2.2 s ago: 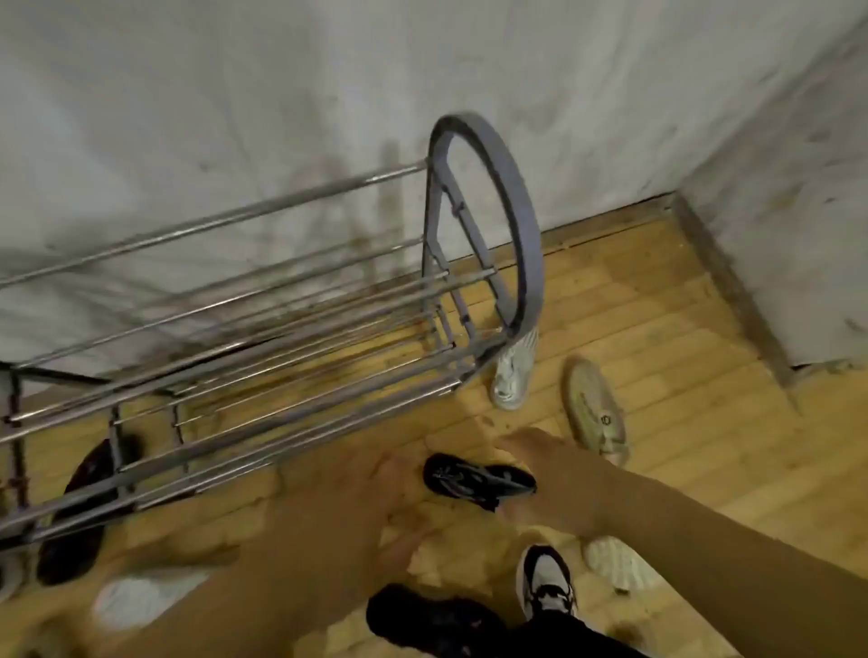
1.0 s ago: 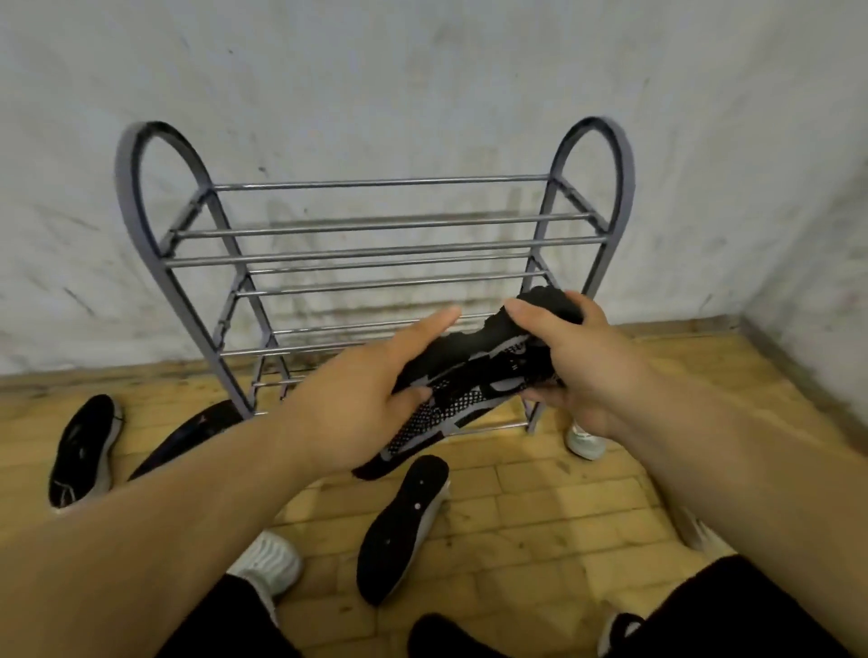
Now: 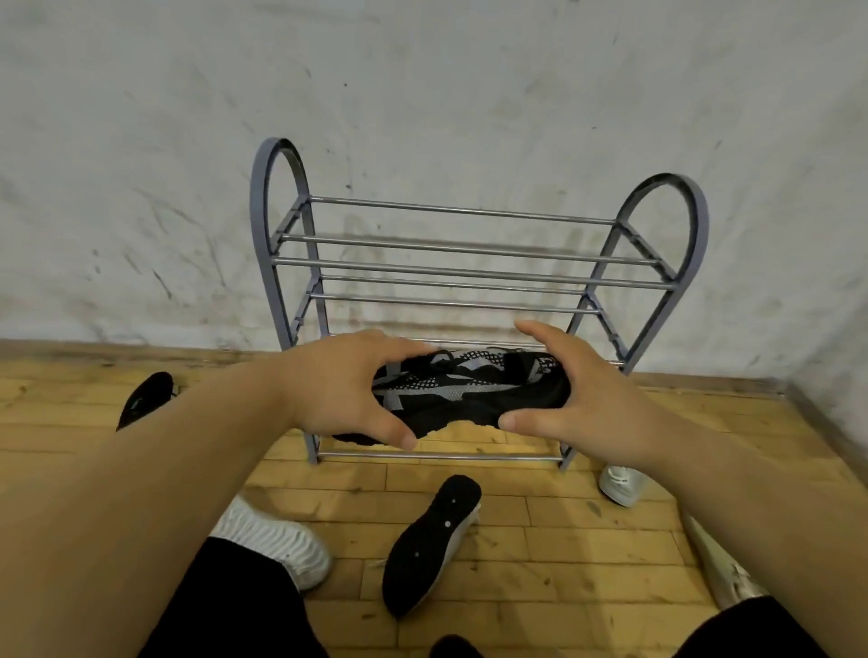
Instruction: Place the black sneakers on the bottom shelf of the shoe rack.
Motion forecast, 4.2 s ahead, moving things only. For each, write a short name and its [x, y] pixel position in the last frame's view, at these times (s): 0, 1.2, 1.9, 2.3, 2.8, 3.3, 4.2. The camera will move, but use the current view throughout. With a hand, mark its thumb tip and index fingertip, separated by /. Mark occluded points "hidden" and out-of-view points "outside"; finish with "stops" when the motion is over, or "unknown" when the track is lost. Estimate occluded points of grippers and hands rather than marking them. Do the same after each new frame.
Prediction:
black sneaker with grey stripes: [454, 391] outside outside outside outside outside outside
left hand: [418, 440]/[436, 337] outside outside outside outside outside outside
right hand: [501, 421]/[511, 315] outside outside outside outside outside [3, 554]/[54, 443]

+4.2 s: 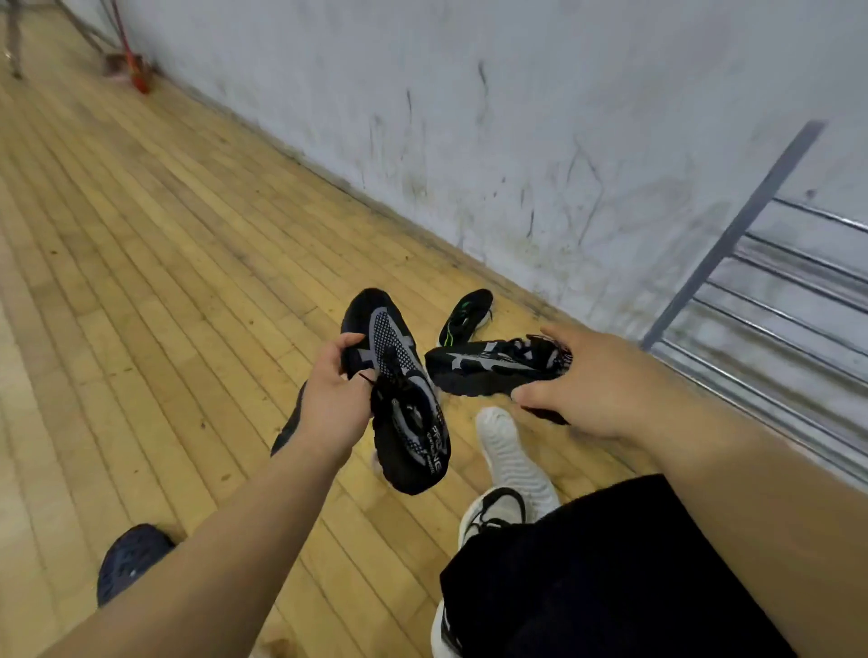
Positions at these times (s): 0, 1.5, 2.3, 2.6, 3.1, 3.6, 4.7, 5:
black sneaker with grey stripes: [499, 369] outside outside outside outside outside outside outside
black sneaker with grey stripes: [397, 389] outside outside outside outside outside outside outside
left hand: [370, 370]/[367, 336] outside outside outside outside outside [785, 582]/[785, 547] [783, 573]/[794, 552]
right hand: [505, 392]/[529, 331] outside outside outside outside outside [862, 616]/outside [867, 625]/outside

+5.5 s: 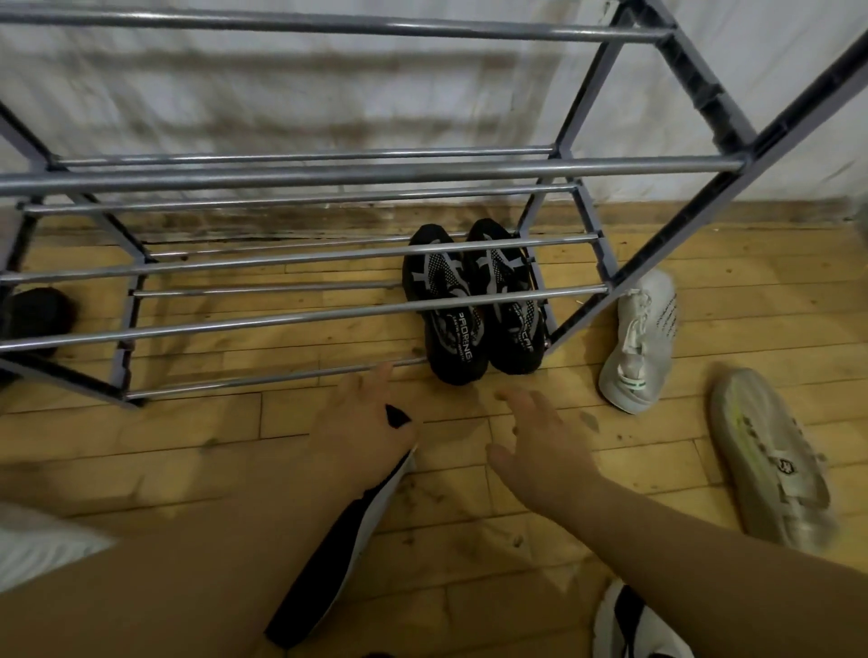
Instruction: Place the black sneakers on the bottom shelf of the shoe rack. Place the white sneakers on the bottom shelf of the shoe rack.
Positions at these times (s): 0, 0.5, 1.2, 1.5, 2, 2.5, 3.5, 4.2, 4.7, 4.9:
white knit sneaker with black sole: [342, 532] [318, 554] hidden hidden hidden hidden outside [47, 547] [144, 535] [142, 537]
white sneaker with ribbed white sole: [41, 543] [41, 543] [41, 543] [41, 543] [41, 543] [41, 543] [41, 543] outside [90, 583] [96, 580]
left hand: [421, 419]/[391, 358] [364, 555]/[356, 449] unknown
right hand: [491, 441]/[498, 390] [394, 452]/[389, 404] unknown

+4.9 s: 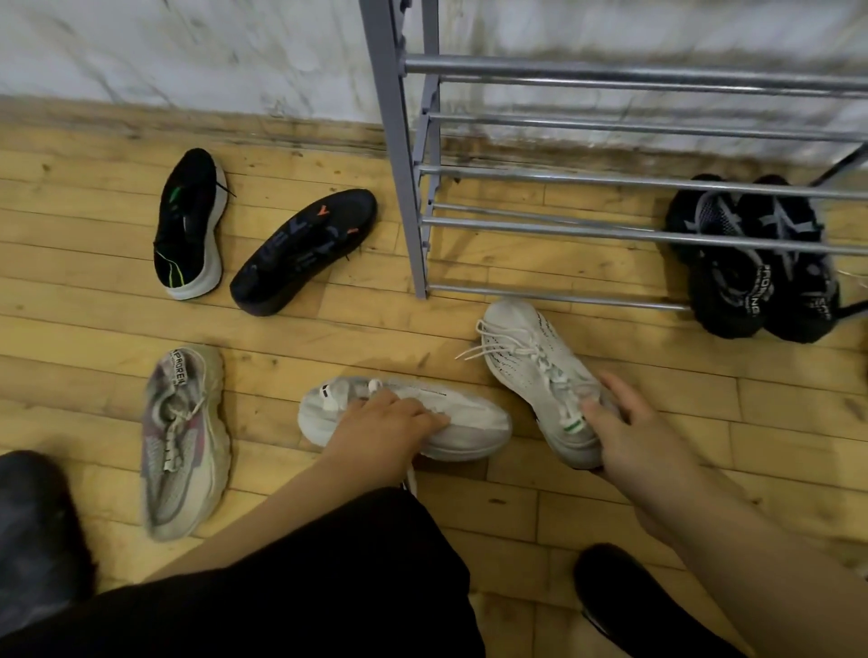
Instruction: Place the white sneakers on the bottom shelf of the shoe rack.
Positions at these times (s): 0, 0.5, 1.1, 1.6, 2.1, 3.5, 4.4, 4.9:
white knit sneaker with black sole: [547, 383] [528, 381] hidden hidden outside outside hidden hidden
white sneaker with ribbed white sole: [404, 419] [368, 382] [369, 358] stops
left hand: [416, 432]/[446, 403] [401, 398]/[393, 328] unknown
right hand: [580, 393]/[595, 364] [562, 360]/[576, 332] unknown

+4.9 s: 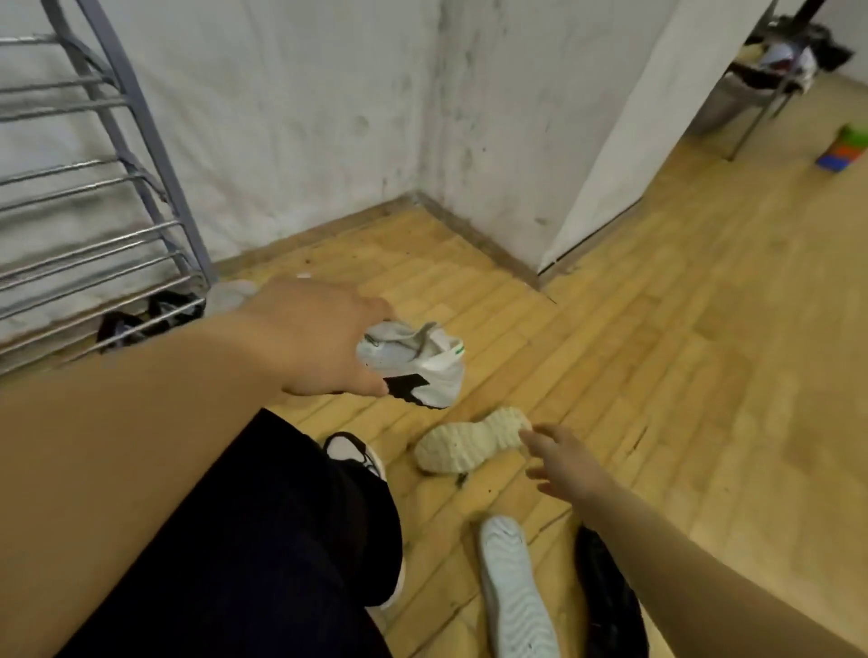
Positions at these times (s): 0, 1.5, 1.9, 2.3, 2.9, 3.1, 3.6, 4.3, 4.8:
white knit sneaker with black sole: [373, 353] [416, 394] [424, 353] [95, 206] outside outside outside outside outside
white knit sneaker with black sole: [290, 312] [290, 312] [290, 312] [290, 312] [290, 312] [290, 312] [290, 312] [263, 321] [60, 357]
greyish white sneaker with black heel label: [515, 590] [497, 518] [468, 488] [383, 255] [81, 301] [110, 345] [182, 485] stops
left hand: [401, 384]/[398, 308] [435, 419]/[441, 359] [452, 396]/[458, 302] [121, 262]/[134, 117] outside outside outside [24, 362]/[7, 305] outside
right hand: [518, 426]/[531, 428] [504, 530]/[550, 485] [465, 486]/[483, 433] [384, 263]/[411, 190] [46, 286]/[52, 223] [88, 336]/[83, 266] [274, 350]/[279, 317] [284, 342]/[284, 328] [53, 309]/[68, 281]

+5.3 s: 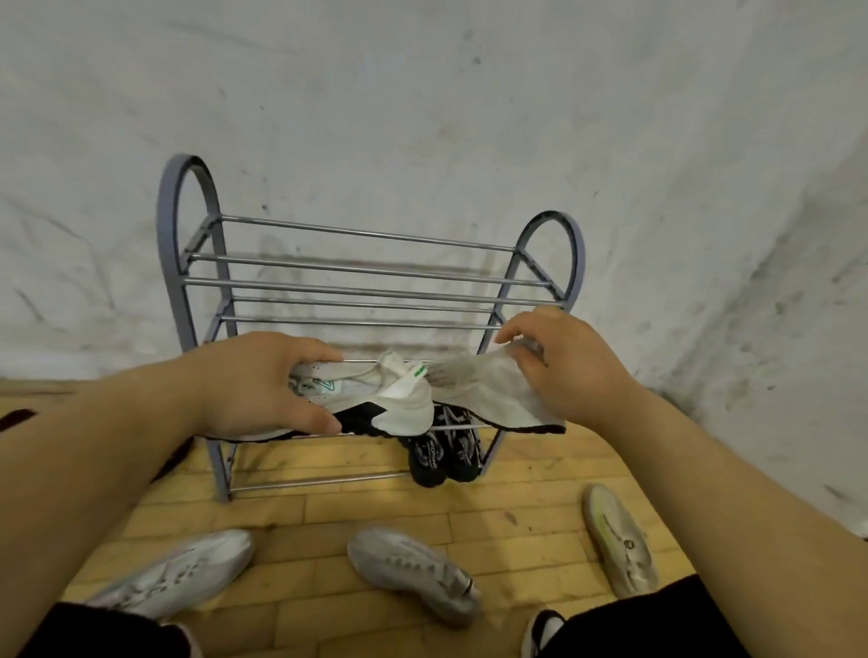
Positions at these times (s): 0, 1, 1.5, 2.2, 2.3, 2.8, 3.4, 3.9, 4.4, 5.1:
white knit sneaker with black sole: [332, 400] [332, 400] [337, 392] [335, 392] [334, 394] [333, 428] [349, 426] [369, 412] [359, 421] [382, 418]
white knit sneaker with black sole: [495, 389] [452, 366] [447, 365] [455, 372] [456, 373] [477, 409] [470, 427] [461, 385] [447, 378] [447, 378]
left hand: [344, 427]/[351, 346] [347, 415]/[347, 361] [350, 406]/[348, 356] [347, 407]/[344, 358] [348, 408]/[344, 358] [346, 442]/[347, 393] [357, 440]/[360, 394] [373, 424]/[375, 383] [353, 443]/[363, 390] [345, 418]/[343, 360]
right hand: [517, 340]/[498, 338] [472, 357]/[462, 358] [467, 354]/[454, 348] [467, 366]/[464, 361] [465, 366]/[465, 357] [496, 410]/[478, 388] [484, 425]/[476, 409] [473, 382]/[473, 390] [410, 443]/[410, 381] [414, 458]/[420, 418]

